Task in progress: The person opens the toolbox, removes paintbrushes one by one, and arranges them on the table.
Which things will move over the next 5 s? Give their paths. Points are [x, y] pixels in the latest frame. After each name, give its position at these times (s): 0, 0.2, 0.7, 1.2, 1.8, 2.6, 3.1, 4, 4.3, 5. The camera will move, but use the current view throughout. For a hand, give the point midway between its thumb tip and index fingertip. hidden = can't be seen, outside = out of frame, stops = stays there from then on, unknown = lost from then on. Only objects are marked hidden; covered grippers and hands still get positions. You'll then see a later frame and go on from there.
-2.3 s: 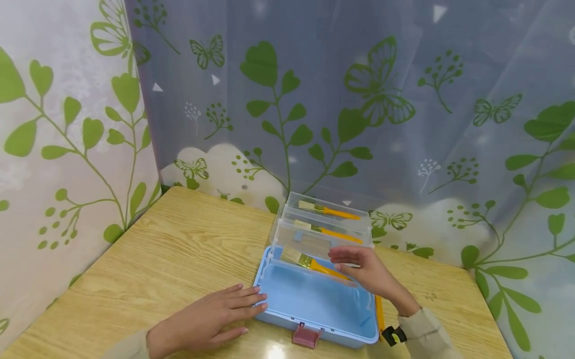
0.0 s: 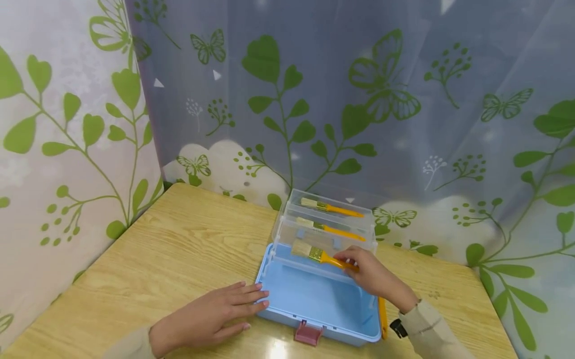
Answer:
wide paintbrush with orange handle: [327, 258] [327, 258] [328, 255] [331, 254] [343, 251] [364, 249] [376, 248] [395, 253] [400, 255] [411, 265]
right hand: [335, 260] [335, 260] [334, 260] [338, 259] [349, 258] [367, 257] [375, 255] [393, 261] [397, 265] [407, 274]

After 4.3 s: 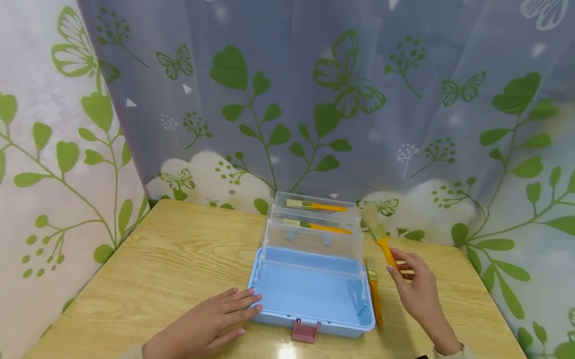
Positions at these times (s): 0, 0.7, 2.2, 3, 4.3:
wide paintbrush with orange handle: [385, 244] [396, 252] [404, 284] [399, 288] [399, 293]
right hand: [383, 254] [394, 262] [402, 287] [396, 293] [397, 292]

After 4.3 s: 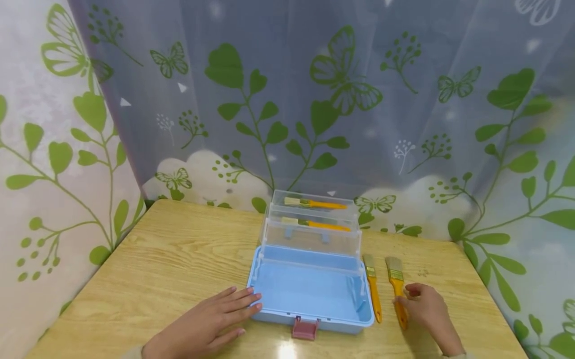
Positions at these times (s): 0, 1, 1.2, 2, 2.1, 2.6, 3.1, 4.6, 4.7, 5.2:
wide paintbrush with orange handle: [398, 288] [419, 285] stops
medium paintbrush with orange handle: [316, 224] [316, 224] [316, 224] [316, 224] [315, 223] [319, 219] [318, 220] [329, 208] [332, 208] [338, 216]
right hand: [395, 288] [371, 233] [352, 222] [323, 217] [323, 217] [324, 219] [321, 219] [329, 212] [331, 213] [340, 222]

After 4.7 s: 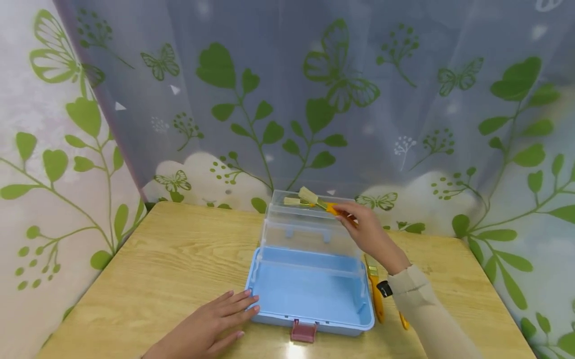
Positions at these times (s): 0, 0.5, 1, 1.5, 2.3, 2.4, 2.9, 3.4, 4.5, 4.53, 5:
medium paintbrush with orange handle: [331, 208] [337, 216] [346, 224] [361, 235] [395, 261] [400, 261] [411, 269] [422, 276] [427, 292] [427, 292] [422, 299]
right hand: [330, 213] [339, 222] [349, 227] [362, 237] [388, 257] [393, 258] [404, 265] [414, 269] [420, 288] [420, 288] [417, 295]

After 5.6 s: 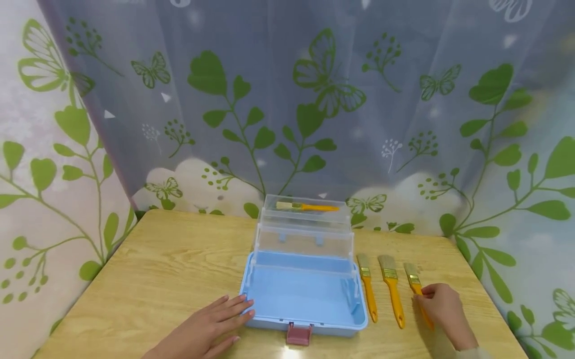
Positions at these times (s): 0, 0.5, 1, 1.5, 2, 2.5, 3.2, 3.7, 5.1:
medium paintbrush with orange handle: [418, 291] [412, 288] [408, 290] [400, 304] [400, 304] [400, 304] [400, 304] hidden hidden
right hand: [411, 291] [410, 289] [410, 291] [400, 274] [373, 261] [355, 233] [324, 210] stops

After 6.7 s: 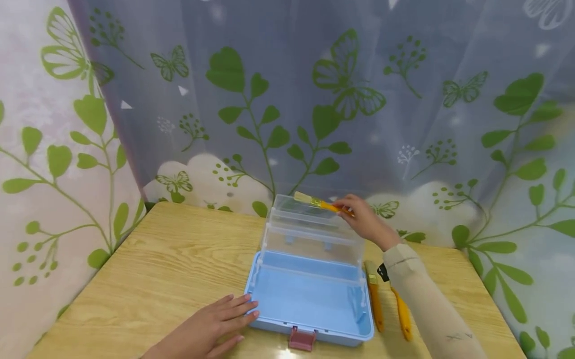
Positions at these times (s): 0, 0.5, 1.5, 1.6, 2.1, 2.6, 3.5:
narrow paintbrush with orange handle: [324, 204] [335, 210] [351, 219] [354, 219] [361, 228] [379, 236] [413, 263]
right hand: [332, 210] [343, 215] [357, 224] [359, 224] [366, 233] [381, 243] [411, 269]

